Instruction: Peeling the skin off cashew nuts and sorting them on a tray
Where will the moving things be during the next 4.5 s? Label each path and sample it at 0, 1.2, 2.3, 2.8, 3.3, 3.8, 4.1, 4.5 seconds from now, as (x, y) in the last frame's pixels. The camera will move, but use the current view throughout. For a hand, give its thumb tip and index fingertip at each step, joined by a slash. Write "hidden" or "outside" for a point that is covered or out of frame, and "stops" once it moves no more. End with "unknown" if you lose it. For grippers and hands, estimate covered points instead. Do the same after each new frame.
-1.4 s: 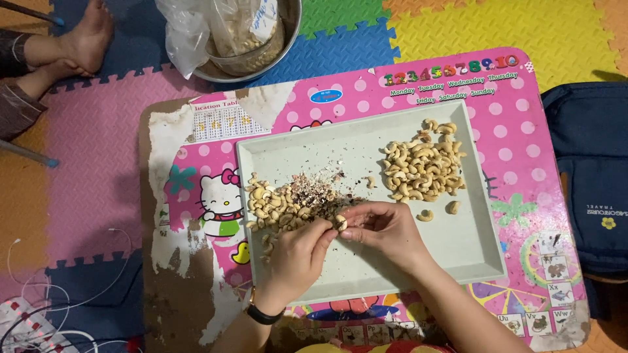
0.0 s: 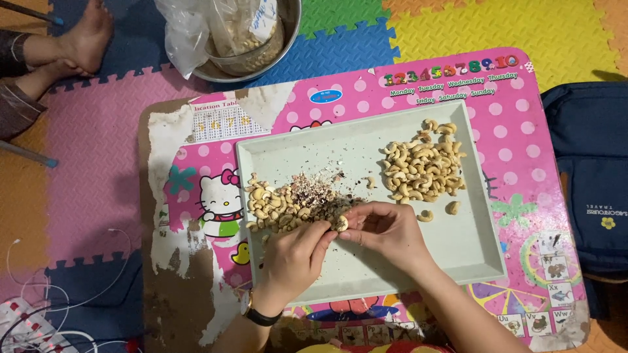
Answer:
cashew nut: hidden hidden (326, 238) (342, 225) (344, 225) (344, 223) (344, 225) (342, 218)
left hand: (327, 232)/(328, 223) (286, 202)/(289, 201) (321, 236)/(325, 232) (317, 230)/(328, 203) (324, 233)/(341, 206) (317, 229)/(342, 206) (316, 230)/(344, 210) (323, 228)/(329, 204)
right hand: (344, 238)/(345, 219) (427, 166)/(426, 156) (331, 244)/(325, 226) (350, 227)/(339, 216) (355, 224)/(346, 218) (355, 223)/(345, 216) (354, 226)/(341, 219) (348, 225)/(341, 216)

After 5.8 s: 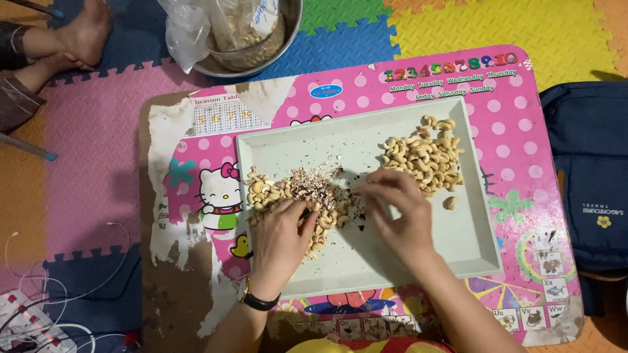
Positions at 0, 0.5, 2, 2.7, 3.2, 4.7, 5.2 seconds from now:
small black-handled peeling knife: (303, 217) hidden (298, 233) (302, 235) (299, 232) (262, 254) (260, 250)
cashew nut: hidden (332, 217) (332, 223) (329, 228) (330, 230) (346, 218) (344, 219)
left hand: (314, 214)/(310, 207) (328, 226)/(325, 214) (326, 229)/(326, 216) (324, 237)/(321, 228) (326, 236)/(324, 232) (327, 230)/(343, 199) (323, 224)/(341, 200)
right hand: (367, 195)/(359, 187) (337, 227)/(334, 214) (339, 229)/(332, 218) (335, 238)/(333, 230) (337, 236)/(335, 228) (353, 219)/(347, 209) (355, 218)/(346, 210)

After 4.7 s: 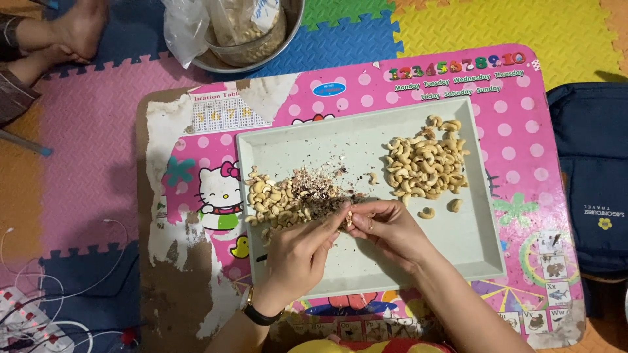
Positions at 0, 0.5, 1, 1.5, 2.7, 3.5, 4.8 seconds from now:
left hand: (329, 233)/(346, 201) (325, 226)/(345, 203) (319, 226)/(344, 207) (330, 231)/(345, 201) (320, 224)/(343, 205) (319, 225)/(345, 207) (323, 226)/(341, 213)

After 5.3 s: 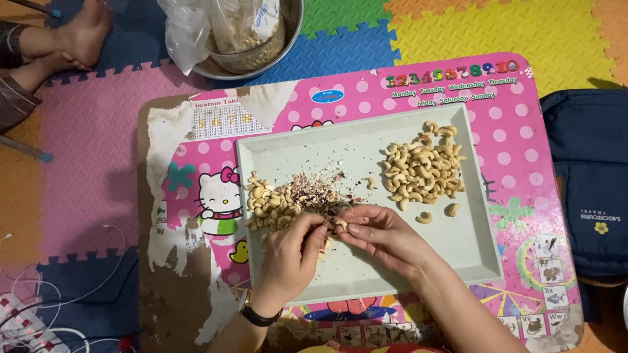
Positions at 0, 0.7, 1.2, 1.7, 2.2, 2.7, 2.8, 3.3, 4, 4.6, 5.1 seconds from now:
small black-handled peeling knife: (263, 260) (266, 261) (264, 259) (263, 257) hidden hidden hidden hidden (271, 289) (266, 283) (257, 233)
left hand: (323, 227)/(323, 225) (329, 232)/(341, 205) (329, 230)/(343, 207) (326, 227)/(341, 207) (272, 207)/(271, 209) (275, 215)/(272, 212) (309, 240)/(304, 232) (322, 235)/(334, 218) (333, 244)/(338, 214) (326, 240)/(341, 217) (332, 243)/(333, 236)
right hand: (353, 230)/(345, 215) (355, 227)/(344, 213) (355, 229)/(347, 213) (350, 232)/(345, 215) (395, 199)/(386, 189) (345, 257)/(336, 244) (341, 257)/(337, 230) (354, 237)/(347, 223) (356, 236)/(348, 221) (357, 236)/(349, 227) (352, 241)/(341, 224)

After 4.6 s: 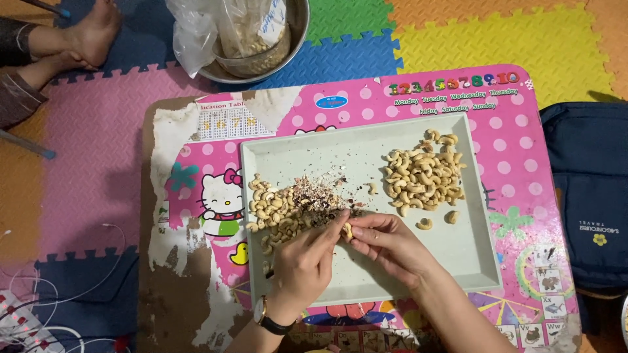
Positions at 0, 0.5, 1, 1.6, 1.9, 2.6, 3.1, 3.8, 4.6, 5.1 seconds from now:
small black-handled peeling knife: (270, 275) (261, 228) (254, 191) (306, 241) (310, 244) (301, 235) (301, 236) (287, 246) (272, 256) (271, 255)
cashew nut: hidden hidden hidden (334, 227) (338, 222) (333, 231) (337, 224) (349, 221) (353, 218) (354, 218)
left hand: (329, 235)/(345, 212) (335, 237)/(336, 232) (264, 194)/(258, 184) (333, 233)/(329, 220) (334, 236)/(335, 219) (331, 237)/(330, 229) (331, 233)/(329, 219) (331, 234)/(348, 205) (328, 221)/(352, 204) (328, 227)/(352, 203)
right hand: (359, 233)/(351, 224) (354, 238)/(344, 221) (420, 190)/(424, 178) (347, 236)/(337, 218) (345, 235)/(341, 224) (336, 244)/(339, 227) (341, 240)/(341, 221) (356, 232)/(350, 213) stops

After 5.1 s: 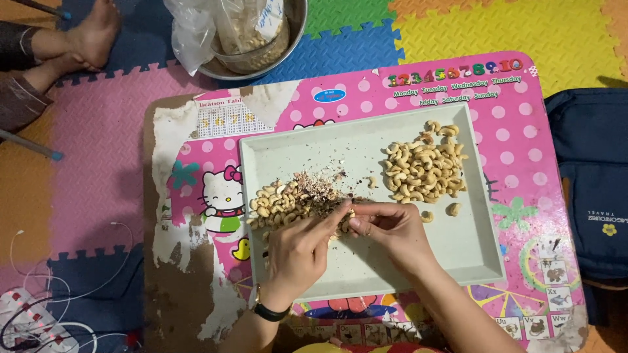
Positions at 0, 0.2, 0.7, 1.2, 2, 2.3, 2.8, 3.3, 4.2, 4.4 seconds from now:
left hand: (324, 225)/(347, 201) (321, 225)/(348, 198) (331, 226)/(348, 201) (333, 227)/(348, 202) (332, 229)/(340, 207) (325, 224)/(329, 209) (328, 228)/(346, 202) (321, 221)/(347, 199) (326, 227)/(332, 213) (327, 230)/(333, 217)

